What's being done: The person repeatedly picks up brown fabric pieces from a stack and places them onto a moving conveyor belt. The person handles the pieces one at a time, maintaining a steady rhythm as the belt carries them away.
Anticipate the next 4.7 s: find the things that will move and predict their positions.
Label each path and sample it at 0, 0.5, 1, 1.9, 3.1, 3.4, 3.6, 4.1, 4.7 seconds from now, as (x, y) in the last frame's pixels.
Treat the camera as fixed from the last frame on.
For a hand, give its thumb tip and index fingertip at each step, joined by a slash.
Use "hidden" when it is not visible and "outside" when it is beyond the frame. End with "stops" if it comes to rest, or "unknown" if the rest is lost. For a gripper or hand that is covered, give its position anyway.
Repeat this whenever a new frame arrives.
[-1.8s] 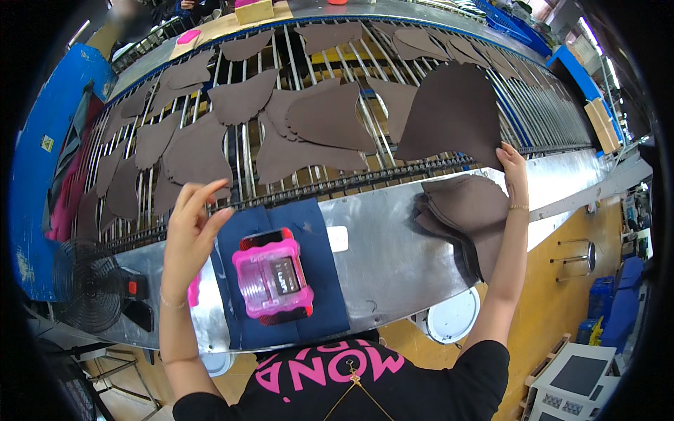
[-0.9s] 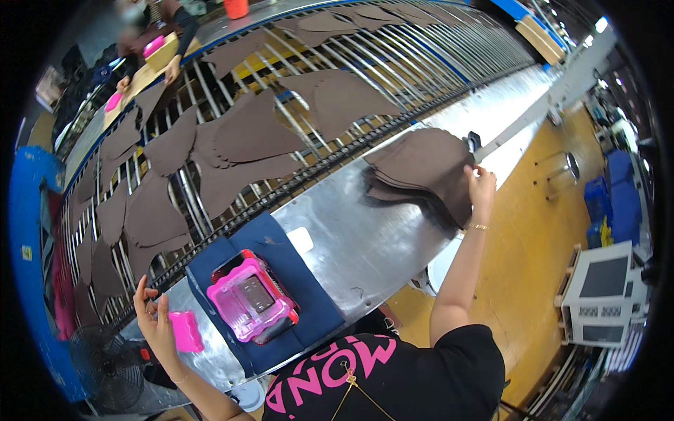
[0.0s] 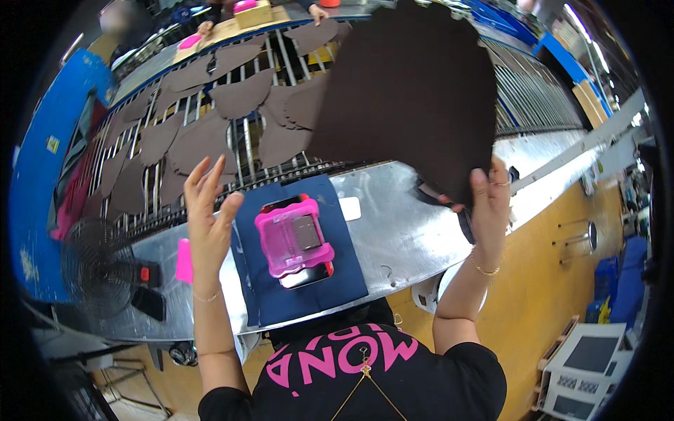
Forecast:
brown fabric piece: (411, 100) (223, 211) (367, 233) (410, 99) (375, 89) stops
brown fabric piece: hidden (476, 180) (476, 180) (476, 180) (473, 182) (473, 177) (455, 126) (225, 181) (379, 214)
left hand: (234, 192)/(224, 166) (161, 258)/(159, 255) (273, 235)/(277, 227) (382, 78)/(393, 35) (227, 200)/(202, 171) (237, 209)/(211, 176) (256, 201)/(226, 164) (150, 242)/(151, 235) (281, 218)/(279, 214)
right hand: (477, 169)/(471, 151) (307, 222)/(295, 217) (414, 235)/(405, 227) (436, 133)/(435, 132) (491, 213)/(506, 211) (498, 208)/(503, 201) (489, 184)/(489, 172) (300, 217)/(296, 205) (410, 229)/(407, 220)

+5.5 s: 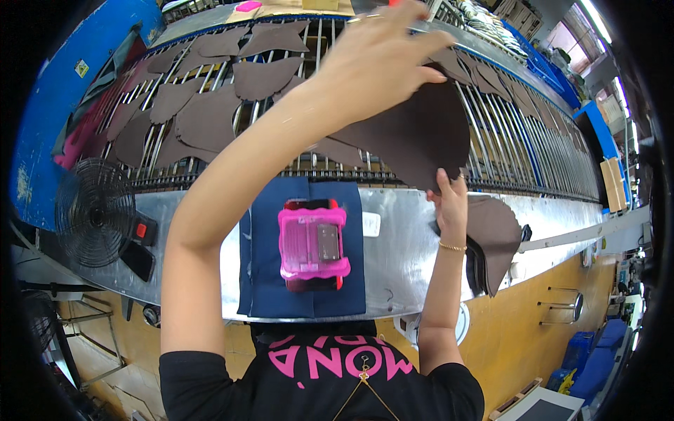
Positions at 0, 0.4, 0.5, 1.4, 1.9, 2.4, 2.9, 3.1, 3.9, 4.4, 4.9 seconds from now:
brown fabric piece: (418, 132) (382, 70) (380, 69) (348, 80) stops
brown fabric piece: (493, 227) (493, 227) (493, 227) (487, 228) (480, 158) (237, 218) (379, 250) (433, 261) (416, 135) (426, 121) (406, 119)
left hand: (434, 75)/(439, 45) (217, 153)/(208, 126) (213, 163)/(203, 137) (228, 201)/(213, 172) (279, 199)/(260, 151) (160, 218)/(160, 215) (294, 229)/(296, 223) (354, 235)/(353, 230) (419, 124)/(454, 100) (291, 134)/(283, 83) (271, 169)/(247, 122)
right hand: (439, 168)/(439, 163) (388, 96)/(388, 99) (388, 95)/(386, 102) (495, 264)/(508, 267) (496, 236)/(501, 220) (332, 234)/(317, 223) (417, 263)/(411, 252) (456, 281)/(456, 277) (396, 160)/(392, 155) (410, 132)/(400, 143) (494, 258)/(508, 263)

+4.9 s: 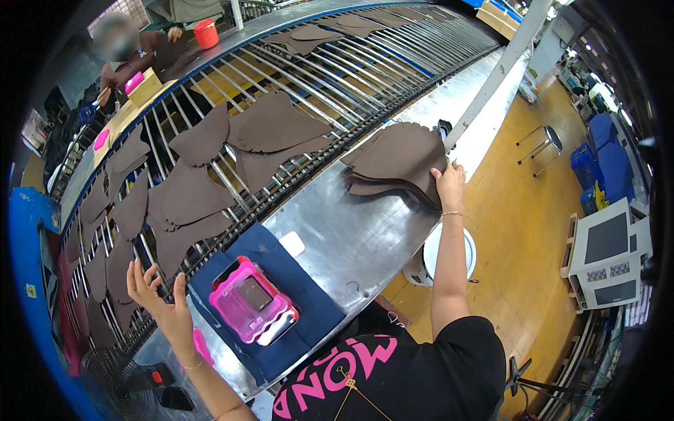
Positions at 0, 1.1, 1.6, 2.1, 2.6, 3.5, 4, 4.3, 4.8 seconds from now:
brown fabric piece: (402, 156) (226, 365) (149, 278) (210, 317) (352, 206) (315, 101) (317, 101) (317, 101) hidden
brown fabric piece: hidden (401, 158) (401, 158) (401, 158) (401, 158) (401, 158) (399, 153) (397, 154) (205, 194)
left hand: (176, 276)/(135, 260) (140, 375)/(130, 360) (153, 366)/(151, 367) (171, 356)/(165, 357) (262, 272)/(256, 266) (171, 323)/(157, 311) (187, 306)/(175, 292) (194, 320)/(180, 306) (189, 298)/(162, 281)
right hand: (432, 172)/(448, 165) (223, 288)/(205, 279) (233, 283)/(221, 270) (274, 271)/(256, 274) (398, 210)/(395, 205) (353, 102)/(357, 106) (432, 169)/(447, 154) (433, 175)/(436, 147) (328, 209)/(314, 173)

